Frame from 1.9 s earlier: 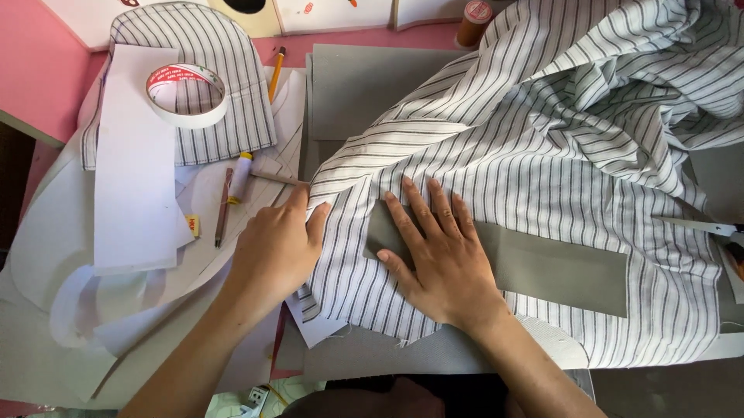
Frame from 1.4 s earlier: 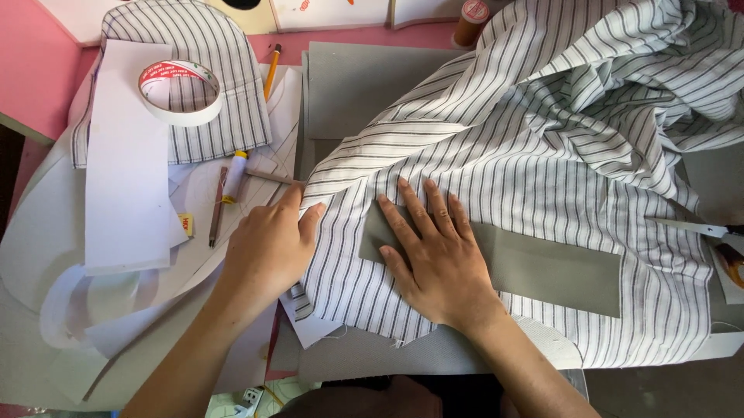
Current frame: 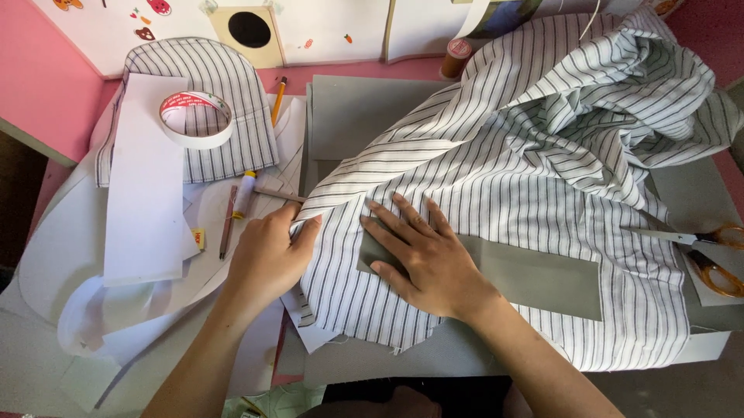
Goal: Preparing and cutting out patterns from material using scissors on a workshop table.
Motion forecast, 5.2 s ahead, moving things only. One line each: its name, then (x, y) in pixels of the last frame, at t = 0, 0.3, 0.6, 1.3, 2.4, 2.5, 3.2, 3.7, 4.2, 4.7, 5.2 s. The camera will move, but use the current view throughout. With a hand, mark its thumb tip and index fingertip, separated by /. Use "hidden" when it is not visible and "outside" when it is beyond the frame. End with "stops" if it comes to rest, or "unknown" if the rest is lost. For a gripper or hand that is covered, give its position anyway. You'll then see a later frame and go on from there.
orange-handled scissors: (684, 238) (684, 238) (684, 238) (684, 238) (684, 238) (684, 238) (689, 238) (679, 234) (740, 271) (664, 390) (555, 417)
left hand: (316, 222)/(306, 225) (319, 217)/(311, 219) (321, 229)/(312, 225) (501, 273)/(500, 232) (526, 316)/(510, 254) (515, 317)/(496, 252) (502, 332)/(512, 292) (549, 368)/(547, 354) (540, 356)/(540, 343) (552, 337)/(552, 332) (573, 335)/(569, 338)
right hand: (371, 268)/(361, 223) (367, 326)/(346, 266) (440, 310)/(410, 268) (519, 281)/(537, 234) (517, 305)/(546, 250) (532, 307)/(571, 254) outside (734, 277)/outside outside outside/(665, 399) outside

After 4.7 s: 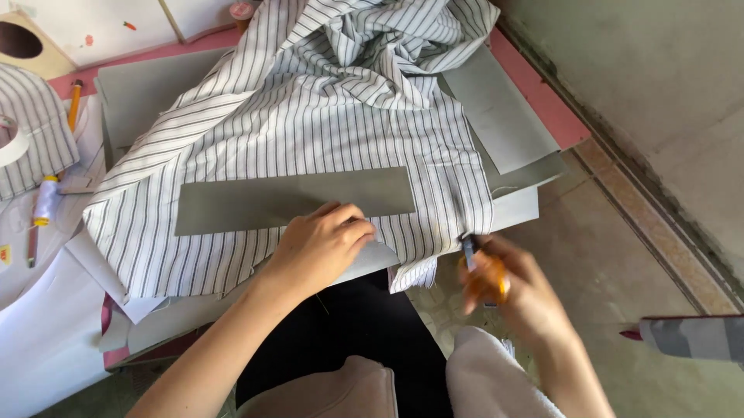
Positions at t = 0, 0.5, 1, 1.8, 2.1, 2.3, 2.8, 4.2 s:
large striped white fabric: (312, 110) (313, 114) (324, 112) (333, 116) (332, 117) (332, 117) (335, 117) (337, 121)
gray rectangular pattern strip: (296, 200) (298, 204) (308, 205) (312, 209) stops
orange-handled scissors: (468, 250) (390, 305) (370, 279) (378, 265) (378, 265) (381, 266) (385, 262) (397, 257)
left hand: (366, 237)/(368, 233) (374, 227)/(371, 230) (384, 227)/(381, 230) (387, 238)/(384, 240) stops
right hand: (476, 256)/(460, 254) (397, 333)/(370, 325) (357, 293)/(353, 293) (345, 279)/(356, 252) (344, 281)/(360, 251) (359, 283)/(375, 245) (356, 275)/(366, 247) (404, 269)/(373, 252)

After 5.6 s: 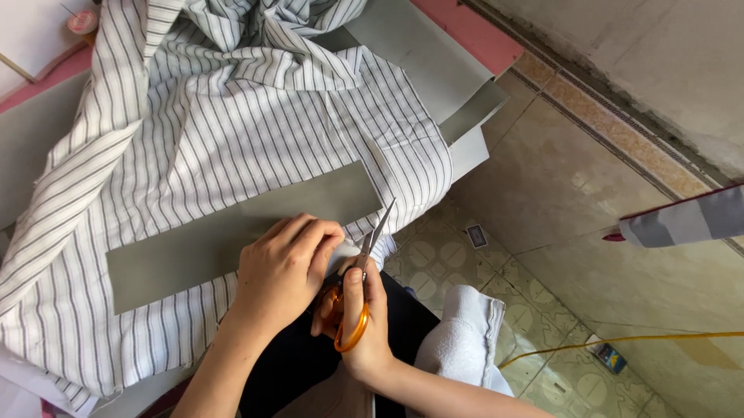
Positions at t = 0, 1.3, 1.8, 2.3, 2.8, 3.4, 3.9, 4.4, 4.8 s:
gray rectangular pattern strip: (246, 235) (239, 232) (242, 226) (246, 217) (245, 213) (244, 212) (243, 213) stops
orange-handled scissors: (363, 258) (370, 245) (396, 238) (397, 235) (395, 228) (393, 229) (393, 231) (394, 233) (390, 223)
left hand: (330, 233)/(332, 242) (330, 229)/(325, 239) (366, 247)/(359, 197) (360, 202)/(369, 198) (359, 195)/(367, 196) (359, 194)/(366, 195) (357, 195)/(367, 194) (355, 196)/(364, 197) (351, 197)/(367, 194)
right hand: (354, 267)/(343, 285) (353, 246)/(351, 264) (389, 254)/(392, 267) (386, 250)/(387, 264) (378, 247)/(395, 260) (378, 246)/(388, 259) (375, 250)/(395, 262) (373, 254)/(398, 268) (375, 238)/(384, 251)

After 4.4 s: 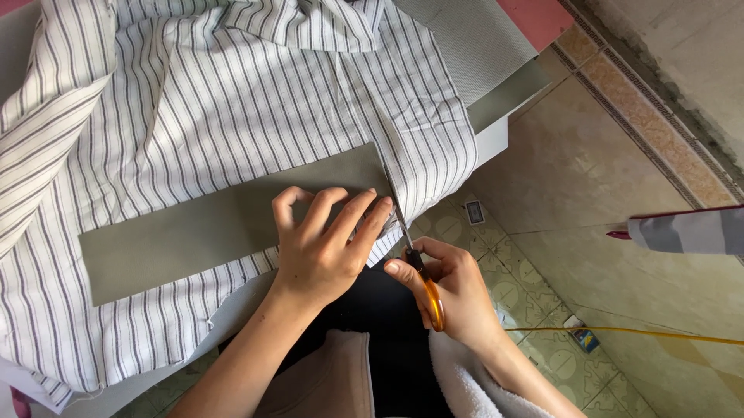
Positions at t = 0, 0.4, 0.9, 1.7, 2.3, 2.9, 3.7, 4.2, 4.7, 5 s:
large striped white fabric: (232, 86) (230, 86) (225, 85) (218, 81) (217, 81) (215, 86) (127, 60) (116, 91) (128, 109) (129, 104)
gray rectangular pattern strip: (238, 221) (235, 222) (232, 221) (228, 222) (227, 224) (224, 226) (111, 219) (93, 239) (99, 263) (126, 289)
orange-handled scissors: (409, 242) (406, 230) (400, 223) (396, 210) (394, 209) (406, 215) (332, 128) (355, 297) (301, 276) (313, 269)
left hand: (372, 203)/(383, 205) (369, 209)/(388, 205) (367, 213)/(385, 203) (371, 212)/(382, 203) (366, 207)/(379, 200) (354, 208)/(370, 194) (132, 269)/(166, 244) (224, 268)/(225, 268) (241, 282)/(249, 281) (276, 300)/(282, 289)
right hand: (385, 264)/(411, 279) (389, 247)/(396, 258) (379, 245)/(391, 251) (377, 229)/(389, 241) (379, 225)/(390, 227) (389, 240)/(400, 235) (314, 187)/(317, 141) (365, 344)/(366, 322) (292, 300)/(304, 321) (287, 292)/(302, 303)

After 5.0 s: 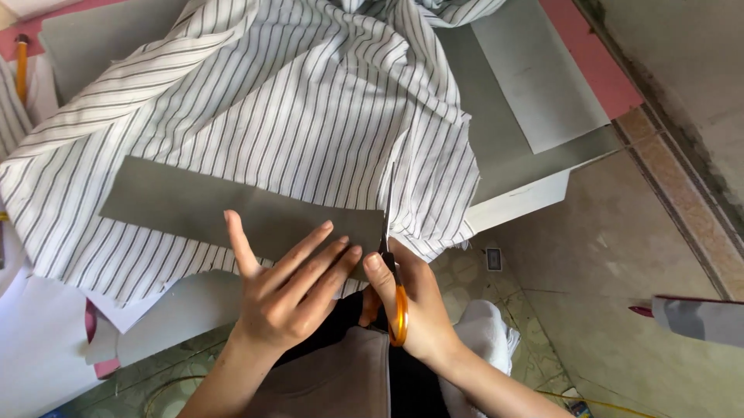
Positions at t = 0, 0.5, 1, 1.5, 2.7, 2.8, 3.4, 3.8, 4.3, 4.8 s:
large striped white fabric: (296, 72) (306, 66) (310, 68) (310, 68) (325, 69) (323, 71) (325, 71) (331, 74) (296, 91) (290, 84)
gray rectangular pattern strip: (242, 217) (250, 212) (250, 214) (248, 213) (257, 209) (255, 210) (255, 209) (260, 211) (225, 217) (217, 224)
orange-handled scissors: (385, 246) (392, 249) (391, 245) (391, 243) (390, 247) (390, 246) (389, 246) (419, 260) (407, 288) (455, 230)
left hand: (352, 261)/(359, 254) (363, 235)/(381, 216) (376, 235)/(381, 218) (373, 235)/(382, 215) (377, 222)/(384, 217) (377, 223)/(384, 218) (383, 229)/(387, 218) (362, 235)/(384, 235) (323, 274)/(343, 269) (292, 232)/(304, 216)
right hand: (364, 257)/(363, 276) (370, 264)/(372, 276) (365, 259)/(371, 270) (369, 254)/(376, 273) (366, 258)/(367, 271) (364, 257)/(365, 268) (363, 255)/(376, 279) (425, 282)/(411, 303) (402, 313)/(418, 323) (444, 263)/(437, 168)

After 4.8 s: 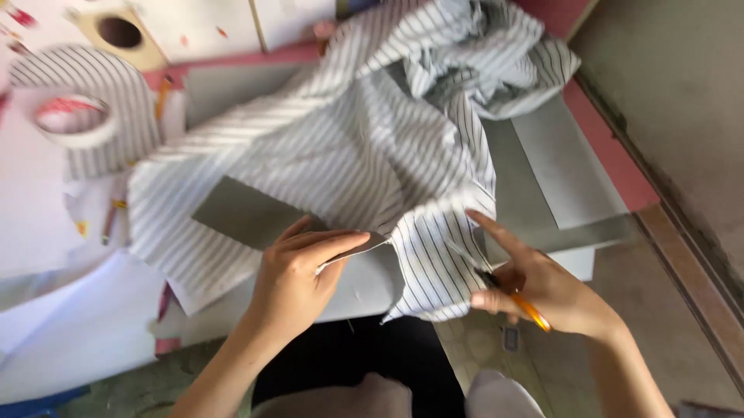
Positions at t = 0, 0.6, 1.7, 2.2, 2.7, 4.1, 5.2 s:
large striped white fabric: (372, 139) (354, 130) (357, 108) (357, 113) (357, 115) (373, 122) (364, 135)
gray rectangular pattern strip: (296, 232) (287, 235) (286, 218) (286, 222) (278, 217) (318, 196) (260, 229)
orange-handled scissors: (484, 275) (492, 139) (509, 140) (511, 139) (491, 169) (462, 222) (437, 220)
left hand: (349, 251)/(364, 238) (369, 300)/(382, 266) (361, 296)/(375, 260) (362, 284)/(361, 281) (334, 244)/(340, 235) (334, 283)/(342, 278) (140, 112)/(123, 124)
right hand: (471, 301)/(473, 222) (468, 147)/(471, 149) (486, 145)/(481, 147) (486, 146)/(481, 148) (464, 184)/(468, 169) (491, 240)/(457, 208) (417, 254)/(447, 203)

